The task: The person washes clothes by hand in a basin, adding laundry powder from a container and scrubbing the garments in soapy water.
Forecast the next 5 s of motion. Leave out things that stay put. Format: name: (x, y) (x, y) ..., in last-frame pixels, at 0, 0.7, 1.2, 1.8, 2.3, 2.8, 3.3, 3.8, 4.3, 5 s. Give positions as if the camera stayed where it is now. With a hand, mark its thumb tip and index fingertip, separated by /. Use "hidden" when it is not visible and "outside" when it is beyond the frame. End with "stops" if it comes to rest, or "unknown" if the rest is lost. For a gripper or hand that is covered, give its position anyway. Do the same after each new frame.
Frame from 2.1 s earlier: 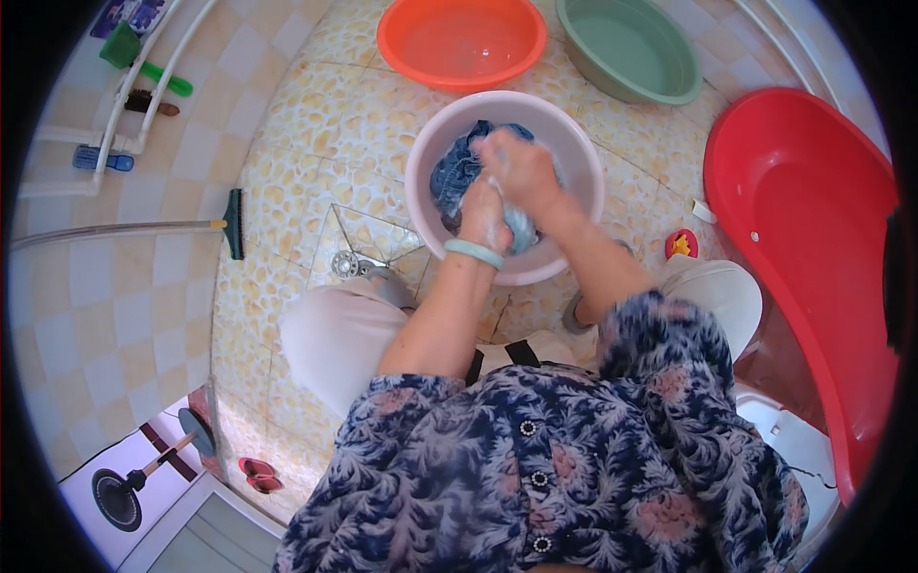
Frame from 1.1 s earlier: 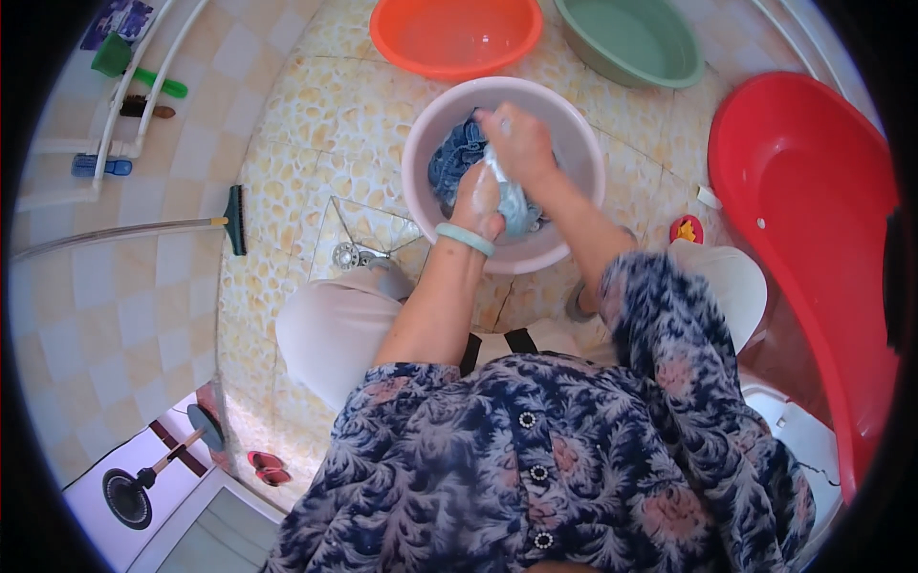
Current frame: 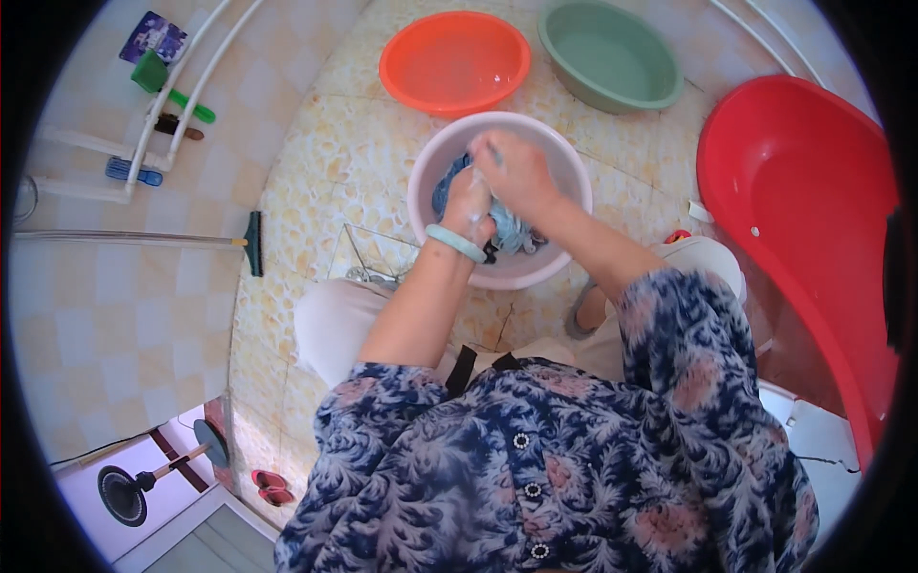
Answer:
light blue garment: (506, 222) (502, 221) (521, 200) (497, 221) (540, 189) (525, 176) (525, 190) (471, 192) (466, 202) (489, 214)
left hand: (489, 149)/(502, 153) (478, 139)/(493, 139) (513, 147)/(522, 148) (507, 140)/(517, 145) (520, 123)/(527, 128) (522, 121)/(531, 117) (492, 121)/(507, 118) (460, 138)/(479, 137) (458, 117)/(474, 117) (483, 127)/(494, 127)
right hand: (481, 155)/(483, 152) (470, 146)/(465, 139) (492, 116)/(491, 114) (476, 135)/(475, 132) (501, 105)/(495, 101) (492, 107)/(486, 99) (483, 111)/(478, 107) (431, 131)/(436, 128) (427, 127)/(436, 129) (450, 130)/(456, 133)

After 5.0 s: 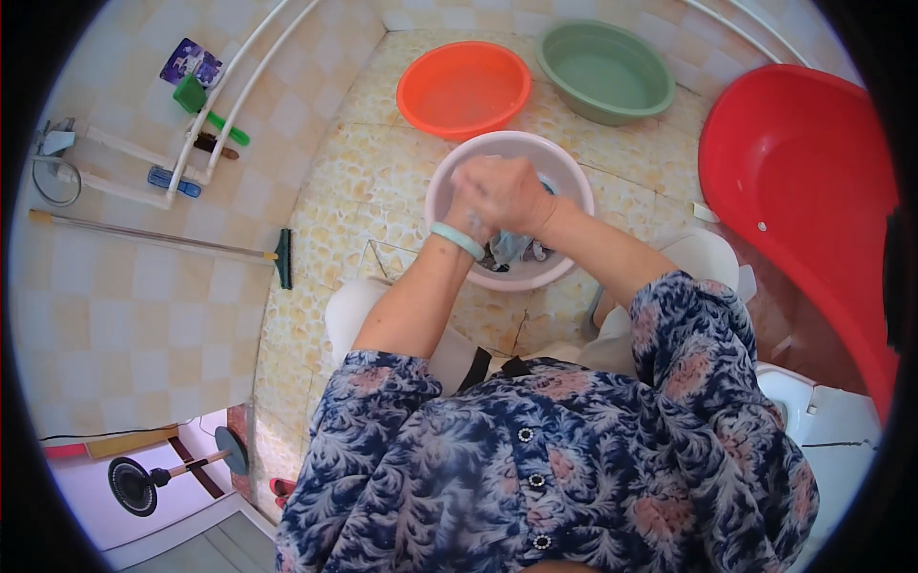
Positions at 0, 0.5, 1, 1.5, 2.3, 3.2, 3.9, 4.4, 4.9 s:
light blue garment: (511, 244) (523, 220) (511, 233) (514, 222) (516, 226) (501, 193) (493, 186) (487, 201) (498, 165)
left hand: (505, 159)/(517, 159) (504, 162)/(514, 163) (479, 162)/(492, 160) (501, 161)/(514, 157) (494, 159)/(503, 153) (482, 155)/(503, 147) (476, 156)/(491, 148) (464, 144)/(479, 135) (466, 166)/(470, 171)
right hand: (474, 163)/(480, 166) (483, 144)/(482, 145) (460, 158)/(464, 162) (468, 150)/(466, 151) (473, 148)/(473, 152) (500, 108)/(497, 115) (524, 141)/(523, 152) (534, 149)/(495, 171) (545, 91)/(532, 97)

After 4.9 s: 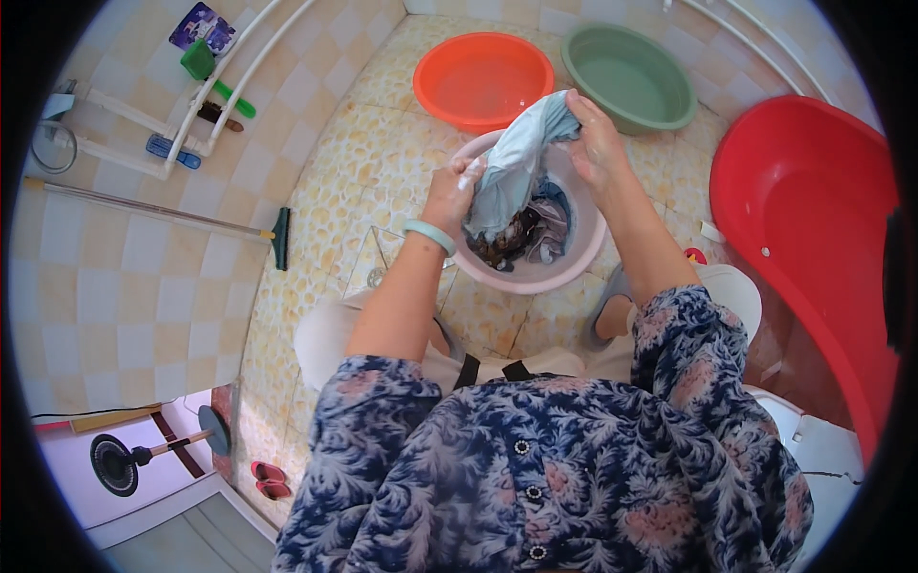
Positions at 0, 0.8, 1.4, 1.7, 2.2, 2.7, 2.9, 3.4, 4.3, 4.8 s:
light blue garment: (514, 165) (541, 239) (532, 260) (556, 264) (539, 241) (530, 253) (534, 260) (504, 263) (525, 265) (530, 263)
left hand: (481, 163)/(484, 169) (519, 216)/(541, 213) (508, 249)/(524, 252) (537, 228)/(551, 229) (516, 226)/(548, 225) (536, 240)/(543, 230) (518, 232)/(538, 224) (502, 251)/(521, 248) (515, 237)/(531, 235) (511, 238)/(525, 233)
right hand: (568, 96)/(554, 100) (535, 201)/(543, 205) (518, 257)/(513, 250) (546, 215)/(539, 222) (552, 226)/(555, 222) (526, 232)/(534, 232) (520, 229)/(533, 237) (509, 259)/(516, 259) (511, 232)/(521, 239) (525, 219)/(521, 213)

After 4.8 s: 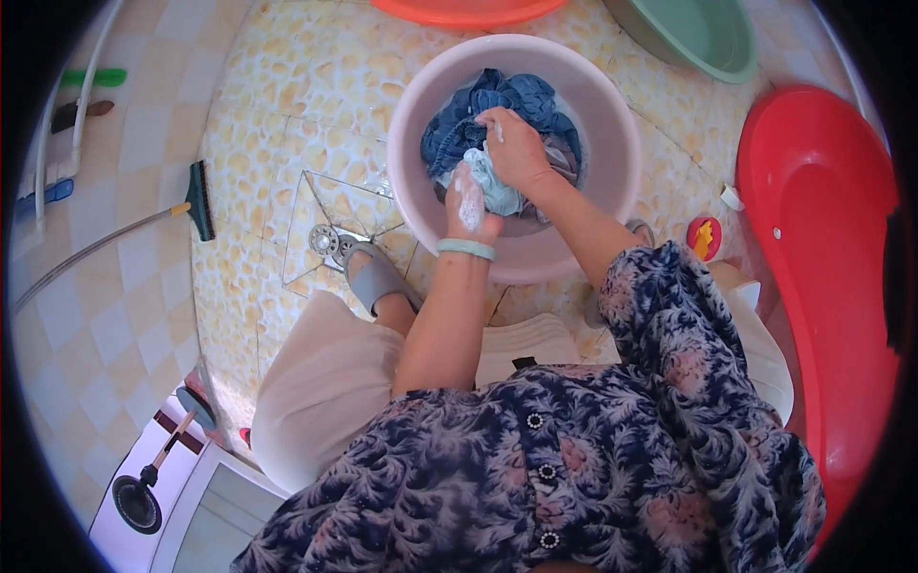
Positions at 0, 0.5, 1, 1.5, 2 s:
light blue garment: (493, 183) (500, 164) (487, 155) (494, 140) (501, 148)
left hand: (469, 155)/(485, 147) (455, 143)/(476, 132) (482, 166)/(446, 135) (456, 126)/(467, 118) (467, 142)/(474, 137)
right hand: (486, 132)/(480, 124) (512, 121)/(507, 115) (553, 178)/(544, 150) (505, 172)/(510, 135) (550, 137)/(543, 133)

